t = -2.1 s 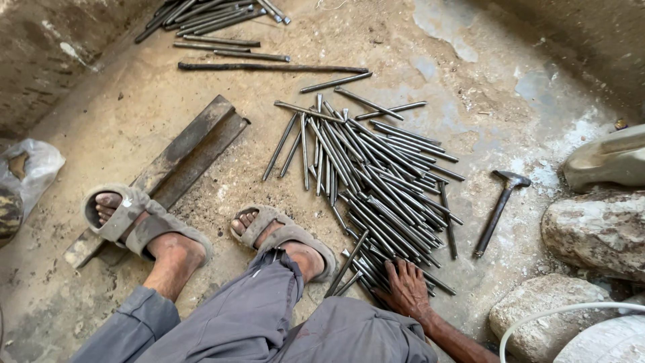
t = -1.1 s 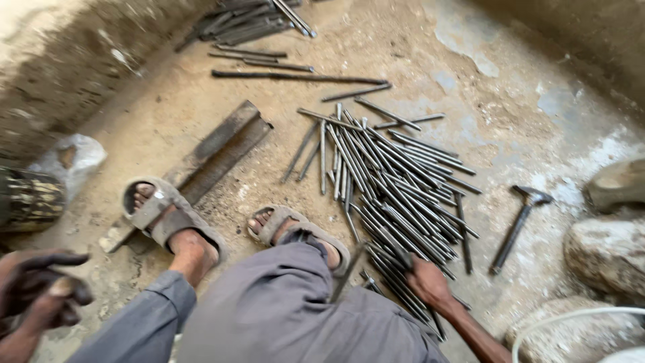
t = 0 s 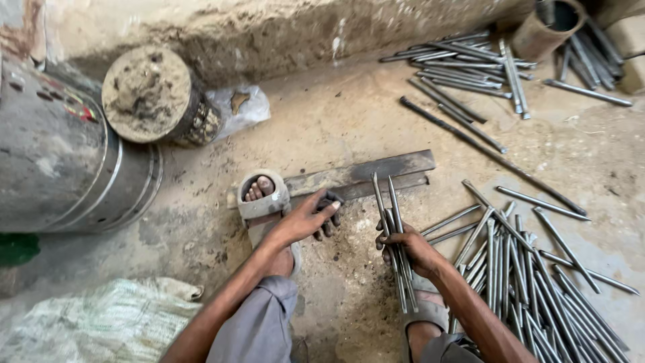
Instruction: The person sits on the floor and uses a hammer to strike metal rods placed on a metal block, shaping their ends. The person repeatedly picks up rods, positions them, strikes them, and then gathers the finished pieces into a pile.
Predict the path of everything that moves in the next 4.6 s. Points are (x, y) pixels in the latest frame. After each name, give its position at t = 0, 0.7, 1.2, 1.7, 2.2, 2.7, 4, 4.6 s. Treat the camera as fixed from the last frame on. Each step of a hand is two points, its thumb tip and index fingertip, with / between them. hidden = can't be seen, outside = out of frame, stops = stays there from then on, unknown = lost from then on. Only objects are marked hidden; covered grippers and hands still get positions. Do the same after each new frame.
bunch of steel rods: (396, 245) (370, 245) (341, 212) (355, 210) (351, 207) stops
pair of steel rods: (451, 226) (451, 226) (451, 226) (451, 226) (451, 226) (438, 236) (344, 223) (344, 223)
left hand: (333, 209)/(323, 190) (336, 208)/(327, 195) (285, 188)/(304, 192) (283, 188)/(304, 196) (285, 187)/(304, 197) (281, 184)/(299, 195) (287, 185)/(303, 196) (287, 183)/(301, 195)
right hand: (386, 239)/(383, 229) (369, 231)/(360, 235) (368, 225)/(365, 221) (366, 211)/(351, 202) (440, 235)/(430, 217) (455, 243)/(446, 227) (452, 249)/(504, 241) (457, 257)/(486, 248)

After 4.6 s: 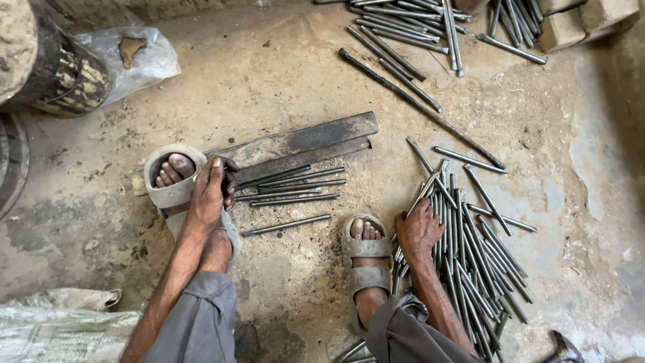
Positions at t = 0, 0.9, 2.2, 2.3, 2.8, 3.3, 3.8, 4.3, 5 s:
steel rod: (420, 199) (294, 201) hidden hidden hidden hidden hidden hidden hidden
steel rod: (431, 171) (431, 171) (429, 174) (432, 165) (311, 187) hidden hidden hidden hidden
few steel rods: hidden hidden hidden hidden (452, 212) (452, 212) (453, 210) (451, 215) (309, 196)
left hand: (216, 159)/(235, 171) (220, 160)/(238, 172) (227, 164)/(238, 173) (230, 164)/(239, 173) (227, 163)/(239, 173) stops
right hand: (399, 217)/(424, 206) (309, 201)/(295, 192) (422, 189)/(435, 194) (425, 179)/(436, 179) (324, 201)/(325, 197) (338, 189)/(346, 169) (441, 218)/(475, 215) (444, 216)/(456, 220) (299, 193)/(296, 185)

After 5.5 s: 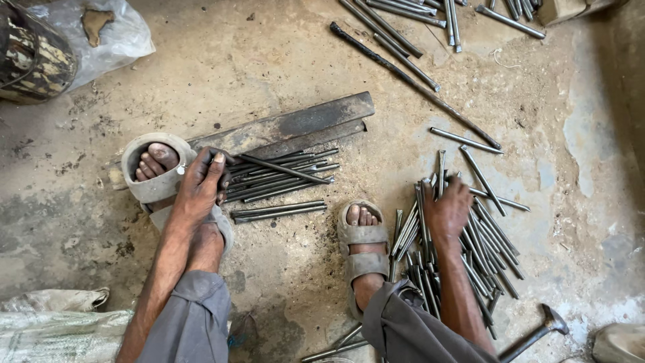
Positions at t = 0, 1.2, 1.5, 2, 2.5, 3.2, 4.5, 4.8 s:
steel rod: hidden (441, 199) (441, 199) (439, 199) (350, 193) hidden hidden hidden
steel rod: hidden hidden hidden hidden (427, 208) (427, 208) (321, 181) (289, 165)
right hand: (424, 186)/(454, 176) (330, 178)/(342, 153) (416, 210)/(447, 204) (425, 214)/(434, 209) (350, 196)/(350, 198) (369, 203)/(381, 182) (293, 194)/(274, 181) (260, 187)/(260, 150)

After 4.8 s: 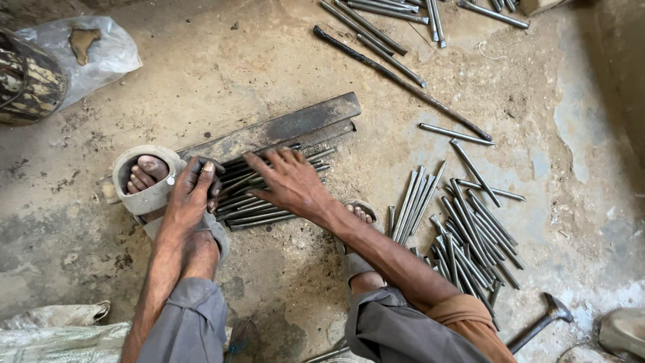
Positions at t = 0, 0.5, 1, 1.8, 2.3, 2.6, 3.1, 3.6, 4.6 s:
steel rod: (404, 206) (404, 206) (404, 206) (404, 206) (406, 187) (287, 186) hidden hidden hidden
steel rod: hidden hidden hidden hidden (411, 195) (411, 195) (411, 195) (409, 196) (397, 190)
right hand: (255, 192)/(252, 156) (413, 209)/(440, 198) (414, 212)/(435, 203) (414, 212)/(443, 204) (403, 202)/(407, 195) (295, 194)/(297, 182) (361, 187)/(372, 169) (394, 190)/(423, 180) (391, 189)/(389, 192)

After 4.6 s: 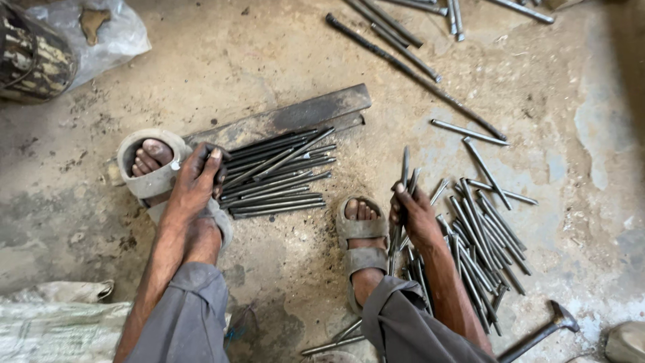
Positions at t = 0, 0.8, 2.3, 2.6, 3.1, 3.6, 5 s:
steel rod: (403, 187) (374, 151) hidden hidden hidden hidden hidden
steel rod: (428, 209) (428, 209) (405, 210) (402, 206) (402, 204) (403, 188) (377, 194)
right hand: (398, 186)/(395, 189) (375, 171)/(374, 169) (407, 204)/(417, 199) (405, 199)/(408, 194) (423, 184)/(397, 189) (426, 174)/(399, 168) (372, 203)/(374, 190)

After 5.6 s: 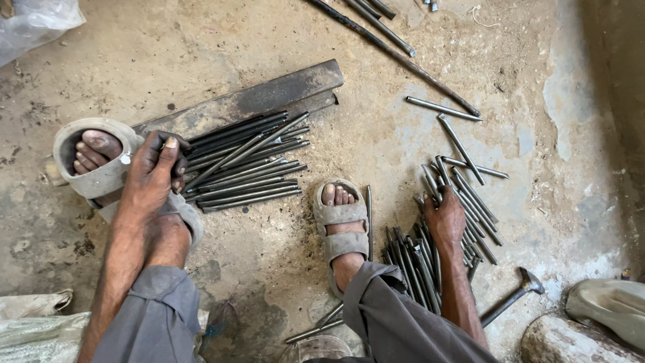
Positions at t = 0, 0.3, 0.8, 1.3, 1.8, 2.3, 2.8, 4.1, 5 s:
handful of steel rods: (441, 192) (443, 197) (448, 189) (407, 165) (376, 140) (242, 139) hidden hidden hidden
right hand: (427, 196)/(441, 189) (429, 199)/(460, 191) (437, 190)/(449, 192) (404, 158)/(394, 158) (366, 156)/(366, 158) (266, 146)/(259, 126) (345, 207)/(345, 195) (456, 180)/(467, 164) (464, 161)/(471, 158)

